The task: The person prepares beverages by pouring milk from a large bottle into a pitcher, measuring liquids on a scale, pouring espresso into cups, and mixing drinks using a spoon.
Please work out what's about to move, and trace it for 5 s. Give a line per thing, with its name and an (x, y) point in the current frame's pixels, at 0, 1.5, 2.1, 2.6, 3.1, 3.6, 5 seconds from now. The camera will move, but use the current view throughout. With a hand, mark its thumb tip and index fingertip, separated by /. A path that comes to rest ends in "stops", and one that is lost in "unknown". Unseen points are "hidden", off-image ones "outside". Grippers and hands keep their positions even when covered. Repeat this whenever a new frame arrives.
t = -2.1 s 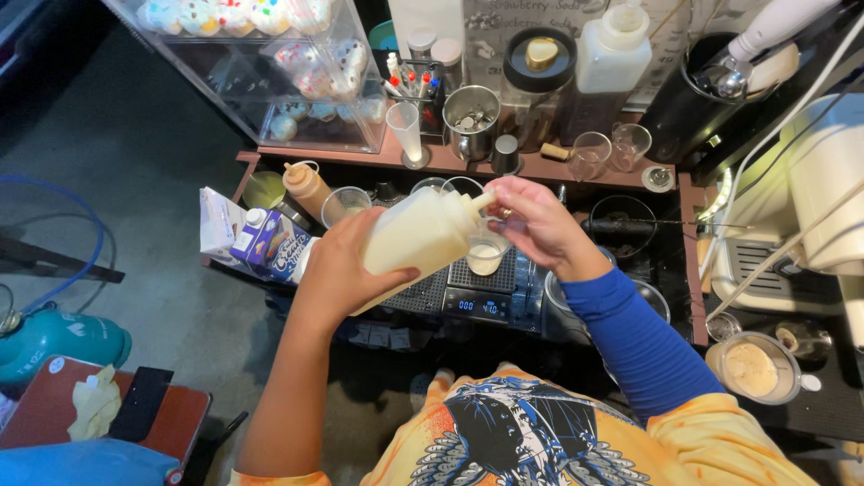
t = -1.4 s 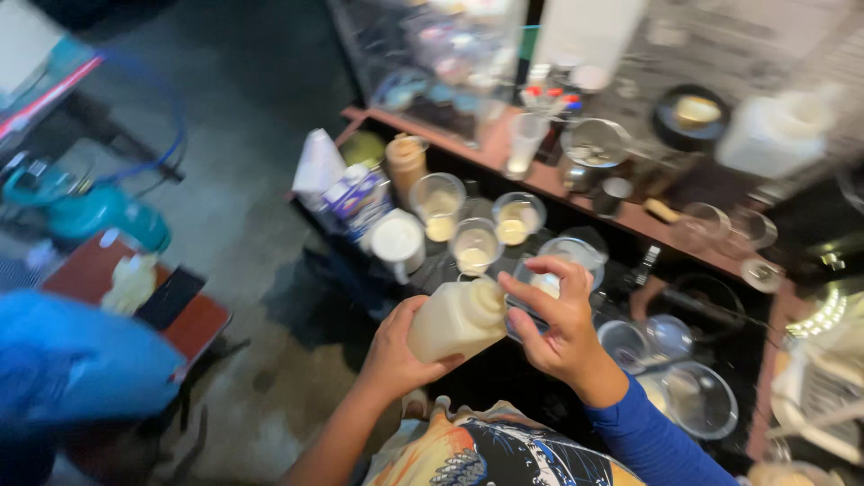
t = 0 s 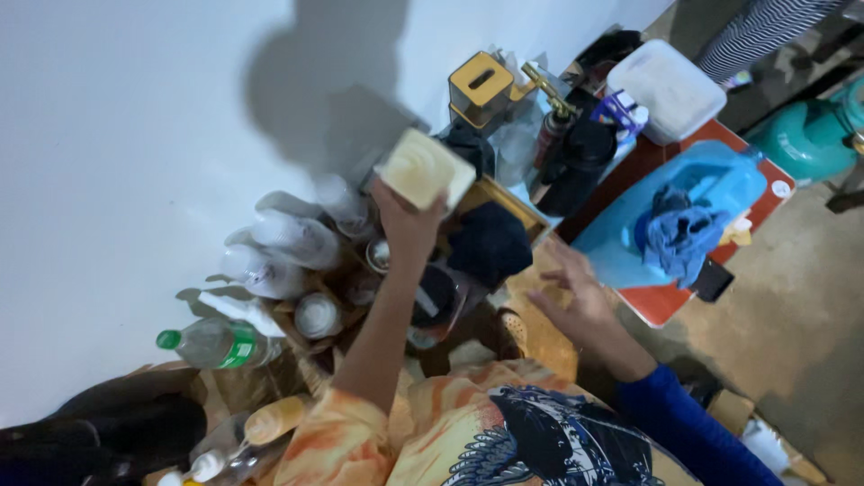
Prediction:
large squeeze bottle of cream-colored milk: (423, 171) (495, 129) (513, 108) stops
dark blue cloth: (679, 236) (679, 236) (658, 225) (599, 267) (624, 315) (643, 192) (733, 235)
left hand: (446, 194)/(398, 170) (493, 155)/(467, 138) (524, 138)/(507, 120) (582, 241)/(608, 242) (651, 284)/(623, 283) (667, 268)/(681, 211) (690, 466)/(666, 453)
right hand: (532, 295)/(548, 244) (580, 250)/(577, 223) (654, 246)/(662, 217) (578, 276)/(621, 224) (612, 321)/(671, 294) (604, 437)/(635, 421) (702, 472)/(709, 483)

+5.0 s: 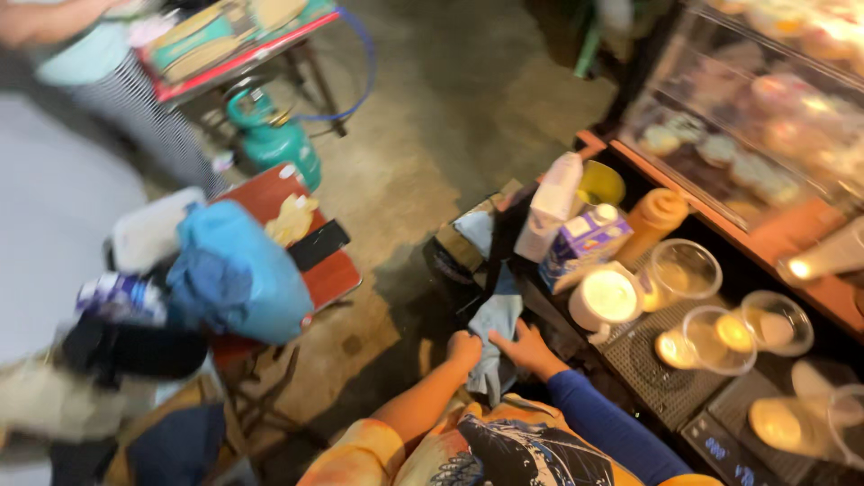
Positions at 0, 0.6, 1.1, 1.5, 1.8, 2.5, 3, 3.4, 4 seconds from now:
light blue towel: (494, 337) (515, 294) (556, 319) (579, 253) (579, 253) (579, 253) (579, 253) (579, 253) hidden
clear plastic cup with milk: (807, 424) (807, 424) (807, 424) (807, 424) (807, 424) (807, 424) outside outside outside
left hand: (490, 324)/(483, 334) (496, 273)/(506, 283) (542, 286)/(524, 299) (569, 337)/(549, 305) (772, 437)/(772, 415) outside/(862, 474) (734, 385)/(726, 368) (724, 342)/(718, 326) (751, 353)/(747, 339)
right hand: (488, 323)/(501, 316) (491, 312)/(499, 301) (566, 368)/(568, 367) outside/(775, 465) outside outside outside (842, 280)/outside outside

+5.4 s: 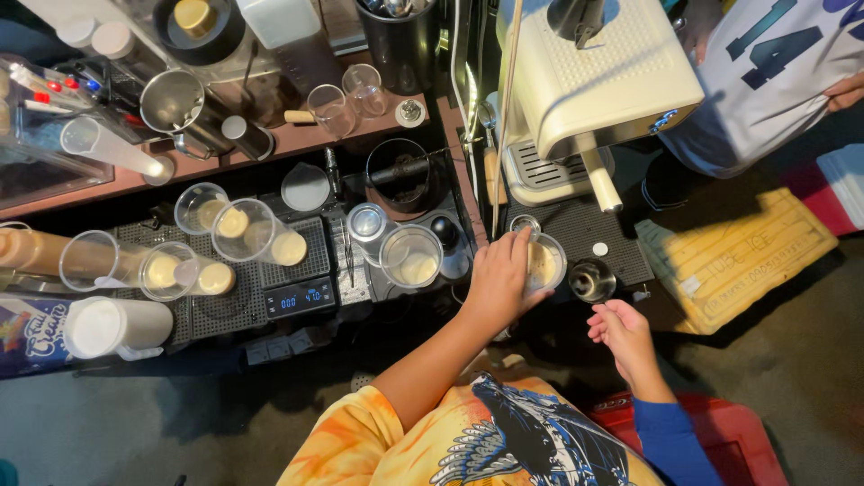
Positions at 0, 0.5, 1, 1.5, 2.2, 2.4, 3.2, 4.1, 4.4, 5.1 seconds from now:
clear plastic cup of foamy coffee: (536, 263) (395, 361) (95, 400) outside outside outside (185, 302) (182, 295) (183, 286) outside
small metal measuring cup with handle: (590, 281) (531, 322) (364, 356) (342, 371) (338, 365) (336, 356) (255, 248) (191, 226) (196, 226) (258, 267)
left hand: (548, 296)/(527, 227) (446, 388)/(405, 271) (218, 363)/(126, 302) outside outside outside (283, 288)/(213, 281) (290, 277)/(208, 286) (273, 283)/(213, 271) (67, 394)/(93, 289)
right hand: (599, 309)/(595, 311) (559, 334)/(560, 342) (402, 356)/(410, 365) (385, 365)/(392, 372) (384, 357)/(391, 363) (382, 350)/(391, 356) (318, 261)/(319, 265) (259, 238)/(265, 239) (259, 238)/(266, 241) (333, 268)/(336, 276)

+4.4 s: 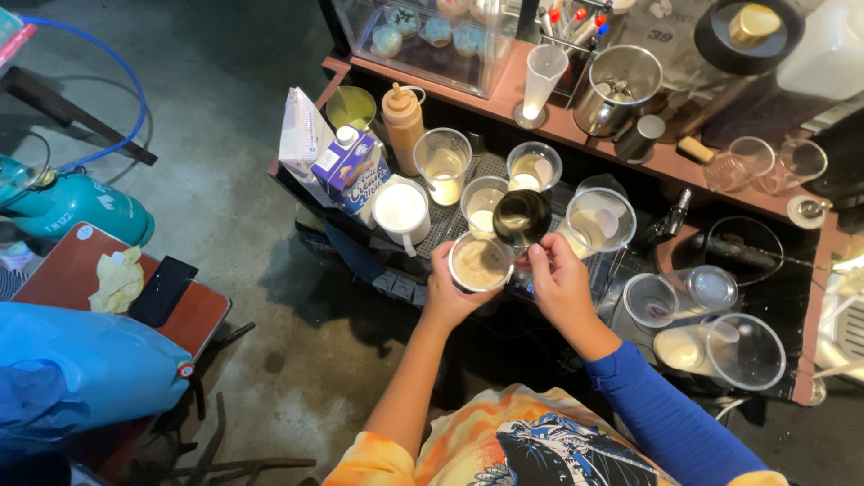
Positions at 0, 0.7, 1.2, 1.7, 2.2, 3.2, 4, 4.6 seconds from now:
clear plastic cup of foamy coffee: (479, 263) (445, 312) (411, 445) (718, 438) (618, 452) outside outside outside
small metal measuring cup with handle: (521, 217) (601, 303) (616, 432) outside (796, 475) hidden hidden hidden
left hand: (501, 285)/(456, 240) (425, 339)/(464, 244) (308, 464)/(467, 344) (688, 483)/(781, 318) outside/(607, 385) outside outside outside
right hand: (532, 247)/(530, 251) (629, 342)/(620, 347) (653, 471)/(646, 459) outside outside outside outside outside

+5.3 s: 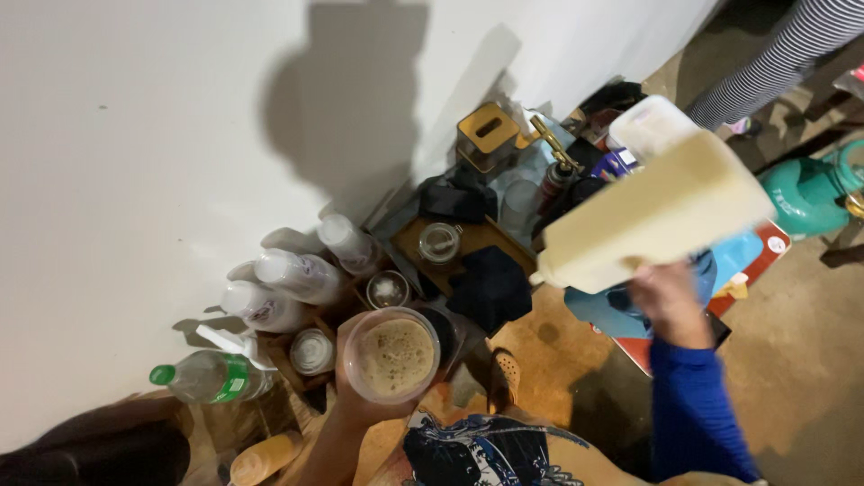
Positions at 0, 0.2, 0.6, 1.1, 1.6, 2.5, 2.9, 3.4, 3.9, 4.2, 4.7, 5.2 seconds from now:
large squeeze bottle of cream-colored milk: (655, 213) (616, 218) (485, 200) (486, 227) (473, 251) (471, 250) (467, 231) (467, 231) (467, 231) hidden hidden hidden
clear plastic cup of foamy coffee: (393, 356) (387, 352) (396, 345) (390, 344) (388, 346) (389, 344) (440, 343) (497, 379) outside outside outside outside
left hand: (429, 383)/(383, 315) (426, 378)/(378, 313) (427, 367)/(377, 306) (423, 370)/(374, 308) (421, 374)/(365, 310) (411, 381)/(373, 305) (459, 385)/(438, 302) (499, 422)/(499, 341) outside outside outside outside
right hand: (640, 266)/(636, 228) (599, 256)/(623, 197) (475, 227)/(503, 181) (471, 250)/(505, 212) (476, 277)/(486, 233) (485, 288)/(503, 231) (672, 288)/(683, 292) (651, 282)/(660, 301) outside outside outside outside

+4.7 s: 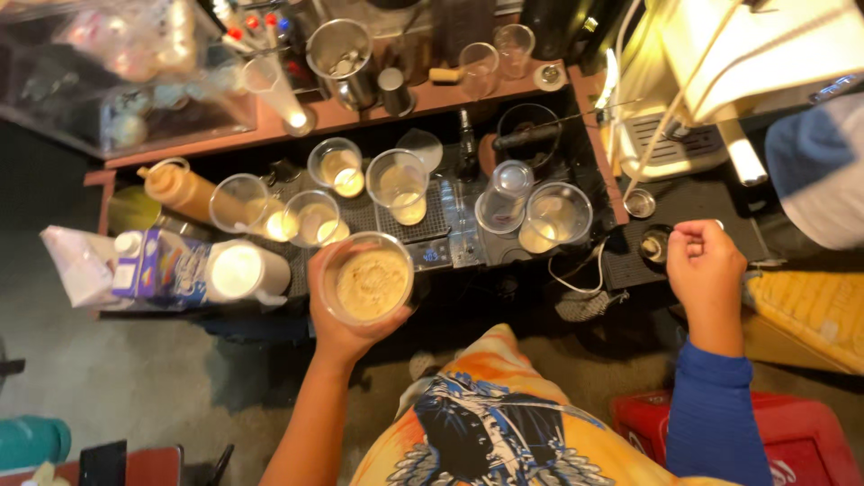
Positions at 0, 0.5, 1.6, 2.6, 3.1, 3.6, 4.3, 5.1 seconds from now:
clear plastic cup of foamy coffee: (369, 281) (345, 268) (384, 225) (400, 180) (374, 194) (380, 222) (390, 219) (403, 162)
small metal measuring cup with handle: (656, 246) (673, 204) (454, 211) (446, 179) (456, 164) (467, 160) (475, 161) (451, 170)
left hand: (408, 309)/(345, 240) (385, 294)/(320, 231) (405, 268)/(364, 177) (407, 224)/(380, 156) (407, 233)/(349, 153) (418, 262)/(355, 180) (417, 268)/(372, 176) (407, 206)/(392, 130)
right hand: (675, 228)/(679, 230) (708, 204)/(726, 198) (489, 230)/(487, 240) (472, 197)/(472, 206) (493, 185)/(490, 197) (503, 178)/(500, 189) (510, 180)/(506, 191) (481, 180)/(480, 192)

